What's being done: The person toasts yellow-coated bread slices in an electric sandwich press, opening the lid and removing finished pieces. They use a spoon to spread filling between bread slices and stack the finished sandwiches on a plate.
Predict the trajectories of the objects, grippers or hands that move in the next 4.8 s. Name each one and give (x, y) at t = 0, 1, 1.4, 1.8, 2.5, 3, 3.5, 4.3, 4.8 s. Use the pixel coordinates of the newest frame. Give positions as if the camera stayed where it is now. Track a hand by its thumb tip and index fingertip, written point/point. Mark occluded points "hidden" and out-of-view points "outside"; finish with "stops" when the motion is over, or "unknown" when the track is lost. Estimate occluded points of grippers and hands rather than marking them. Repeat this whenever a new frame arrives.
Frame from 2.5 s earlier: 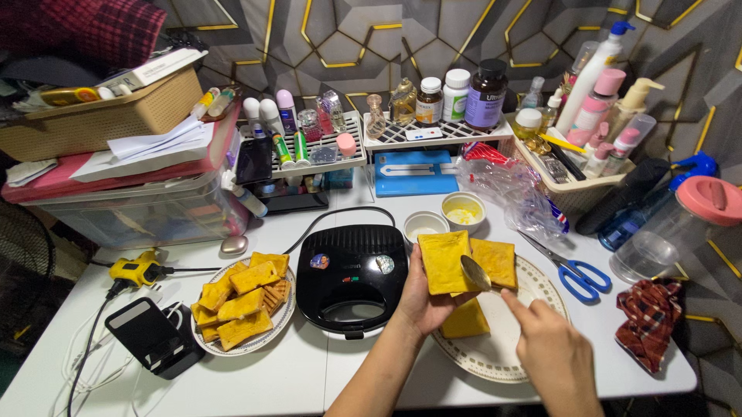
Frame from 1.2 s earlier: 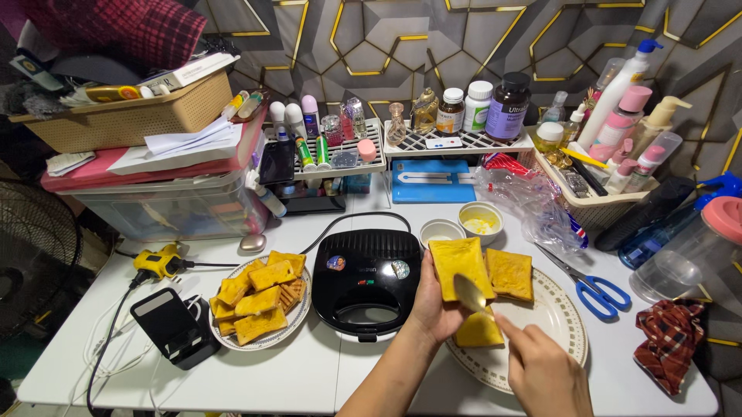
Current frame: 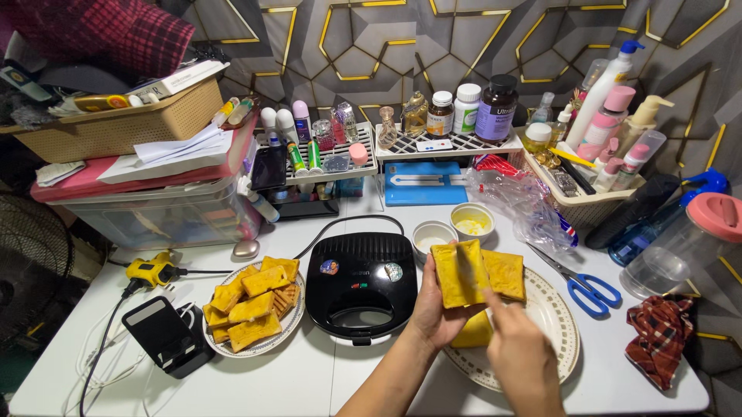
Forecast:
yellow bread slice: (459, 273) (446, 267) (446, 266) (448, 273) (434, 265) (440, 269) (447, 275) (457, 288) (444, 274)
metal spoon: (471, 275) (493, 298) (465, 315) (444, 300) (463, 282) (450, 293) (466, 280) (458, 276) (454, 309)
left hand: (427, 255)/(461, 243) (414, 249)/(454, 240) (412, 248)/(455, 241) (415, 255)/(455, 247) (404, 249)/(443, 243) (408, 249)/(450, 245) (416, 253)/(460, 253) (428, 263)/(468, 267) (414, 253)/(454, 249)
right hand: (498, 323)/(485, 288) (526, 350)/(510, 317) (507, 362)/(491, 328) (489, 349)/(469, 310) (512, 336)/(492, 304) (505, 338)/(478, 300) (522, 314)/(495, 289) (513, 316)/(489, 291) (510, 353)/(482, 318)

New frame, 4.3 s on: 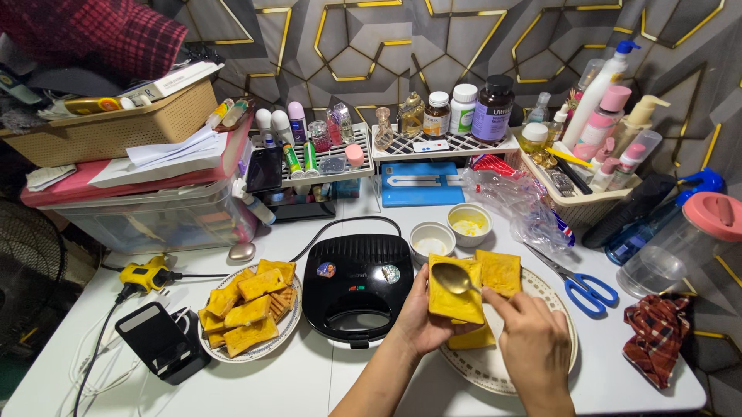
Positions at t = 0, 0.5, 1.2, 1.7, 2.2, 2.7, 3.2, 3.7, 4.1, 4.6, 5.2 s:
yellow bread slice: (456, 291) (443, 276) (439, 272) (437, 273) (447, 281) (445, 283) (449, 287) (448, 280) (444, 278) (434, 269) (435, 269)
metal spoon: (457, 279) (452, 311) (461, 288) (465, 302) (454, 284) (441, 305) (453, 301) (491, 285) (486, 293) (478, 286) (440, 303)
left hand: (426, 265)/(467, 270) (413, 255)/(453, 251) (407, 257)/(447, 253) (406, 256)/(446, 250) (417, 263)/(457, 260) (416, 263)/(457, 261) (418, 263)/(459, 260) (418, 259)/(456, 255) (414, 259)/(451, 257) (402, 255)/(441, 249) (404, 258)/(435, 245)
right hand: (512, 319)/(488, 294) (509, 356)/(481, 321) (505, 343)/(484, 305) (511, 353)/(489, 319) (482, 340)/(466, 304) (492, 348)/(470, 314) (494, 341)/(479, 310) (542, 343)/(521, 307) (539, 350)/(515, 310) (526, 350)/(506, 312) (485, 364)/(461, 318)

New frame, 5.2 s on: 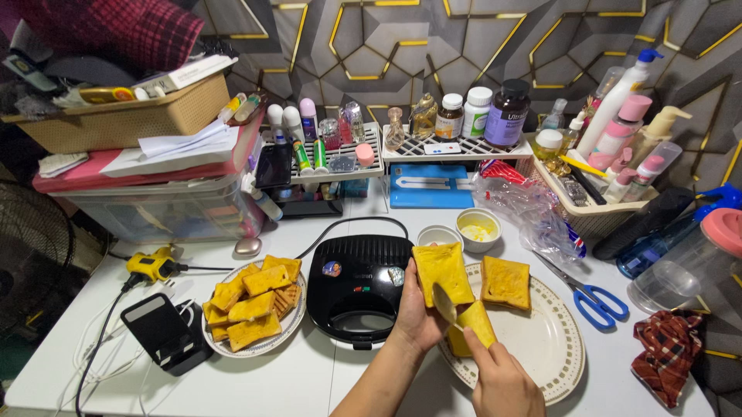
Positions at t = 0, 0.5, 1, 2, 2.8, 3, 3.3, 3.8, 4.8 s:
yellow bread slice: (443, 273) (435, 270) (444, 277) (460, 287) (457, 289) (460, 294) (459, 291) (462, 297) (450, 289)
metal spoon: (446, 307) (435, 323) (442, 324) (495, 286) (507, 289) (485, 299) (485, 285) (452, 298) (452, 333)
left hand: (411, 261)/(444, 248) (398, 264)/(433, 250) (411, 259)/(446, 251) (432, 269)/(458, 256) (428, 269)/(457, 258) (430, 273)/(459, 261) (428, 272)/(460, 261) (434, 275)/(464, 264) (420, 267)/(447, 250)
right hand: (490, 371)/(467, 323) (488, 385)/(462, 339) (499, 376)/(468, 335) (541, 351)/(521, 312) (550, 351)/(531, 314) (524, 352)/(507, 316) (516, 345)/(503, 304) (503, 358)/(471, 309) (511, 385)/(473, 343)

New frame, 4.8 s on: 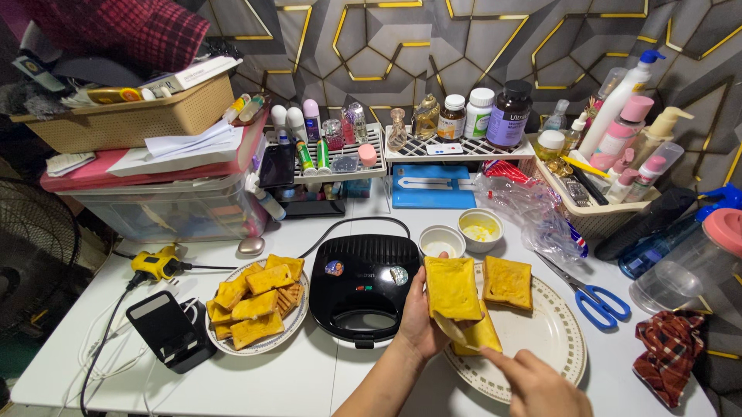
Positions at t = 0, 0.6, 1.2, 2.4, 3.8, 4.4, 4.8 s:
yellow bread slice: (453, 288) (455, 282) (450, 280) (469, 314) (469, 310) (468, 307) (466, 305)
metal spoon: (454, 332) (491, 294) (465, 325) (477, 298) (519, 306) (499, 310) (500, 316)
left hand: (423, 267)/(451, 250) (424, 266)/(448, 249) (423, 265)/(442, 244) (448, 276)/(488, 282) (449, 278)/(486, 284) (444, 277)/(482, 280) (441, 276)/(479, 277)
right hand: (513, 384)/(476, 342) (536, 362)/(515, 321) (513, 393)/(482, 341) (527, 319)/(510, 302) (578, 329)/(559, 310) (559, 329)/(540, 312) (556, 336)/(541, 317)

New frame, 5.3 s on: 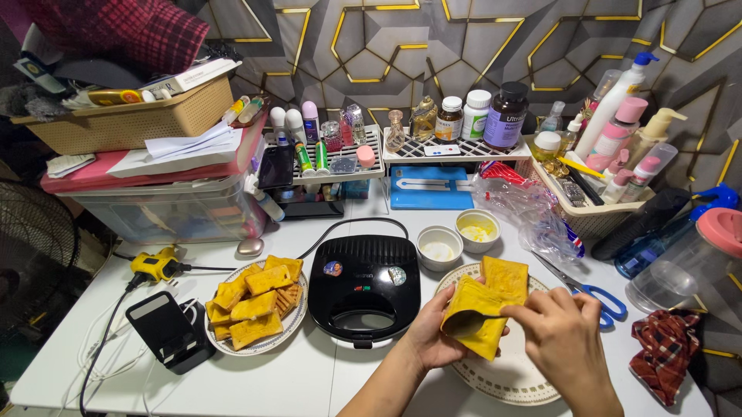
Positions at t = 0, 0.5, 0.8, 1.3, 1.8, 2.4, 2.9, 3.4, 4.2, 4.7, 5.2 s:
yellow bread slice: (475, 317) (476, 319) (473, 319) (471, 315) (460, 302) (458, 300) (454, 295) (453, 290) (456, 294) (461, 295) (461, 298)
metal spoon: (468, 322) (474, 305) (481, 288) (489, 291) (494, 307) (498, 319) (511, 297) (483, 293) (460, 319) (477, 293) (480, 289)
left hand: (450, 284)/(495, 292) (449, 285)/(494, 296) (450, 285)/(493, 295) (447, 282)/(489, 293) (435, 276)/(468, 273) (436, 279)/(469, 274) (428, 275)/(467, 272) (424, 274)/(460, 266) (430, 273)/(459, 261) (435, 275)/(459, 261) (437, 278)/(459, 262)
right hand: (519, 319)/(507, 311) (526, 310)/(509, 299) (537, 304)/(522, 290) (546, 302)/(528, 291) (545, 322)/(526, 308) (530, 344)/(520, 339) (567, 336)/(550, 314) (535, 342)/(517, 308) (520, 365)/(486, 326) (536, 343)/(510, 304) (522, 345)/(507, 310)

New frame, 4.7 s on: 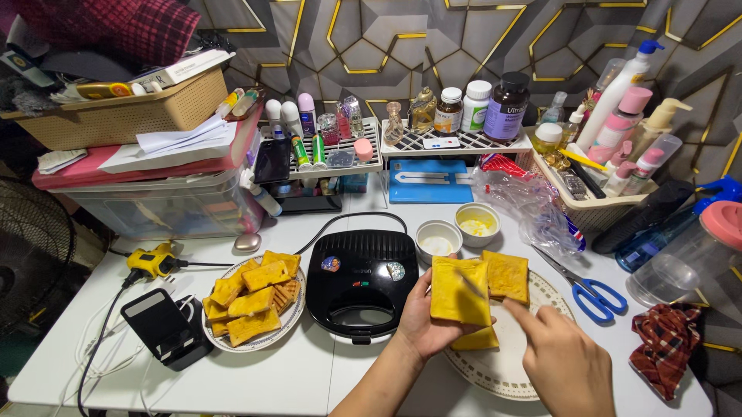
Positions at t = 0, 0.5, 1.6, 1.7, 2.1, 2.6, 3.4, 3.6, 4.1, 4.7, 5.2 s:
yellow bread slice: (460, 291) (460, 294) (449, 286) (446, 283) (445, 282) (444, 284) (445, 284) (455, 289) (452, 290) (444, 288) (442, 289)
metal spoon: (477, 288) (480, 285) (459, 333) (479, 300) (473, 293) (465, 277) (477, 299) (469, 279) (458, 293) (444, 325) (466, 308)
left hand: (433, 271)/(458, 256) (435, 273)/(458, 257) (420, 265)/(439, 246) (418, 266)/(437, 247) (415, 268)/(436, 249) (415, 268)/(433, 246) (415, 268)/(437, 250) (424, 271)/(445, 252) (421, 271)/(445, 254) (415, 271)/(442, 256) (415, 270)/(440, 254)
right hand: (536, 339)/(510, 300) (522, 341)/(506, 305) (518, 389)/(485, 343) (529, 368)/(507, 324) (518, 358)/(505, 319) (498, 337)/(489, 299) (529, 362)/(510, 320) (498, 338)/(489, 297) (490, 346)/(479, 306) (505, 369)/(475, 334) (531, 364)/(499, 323)

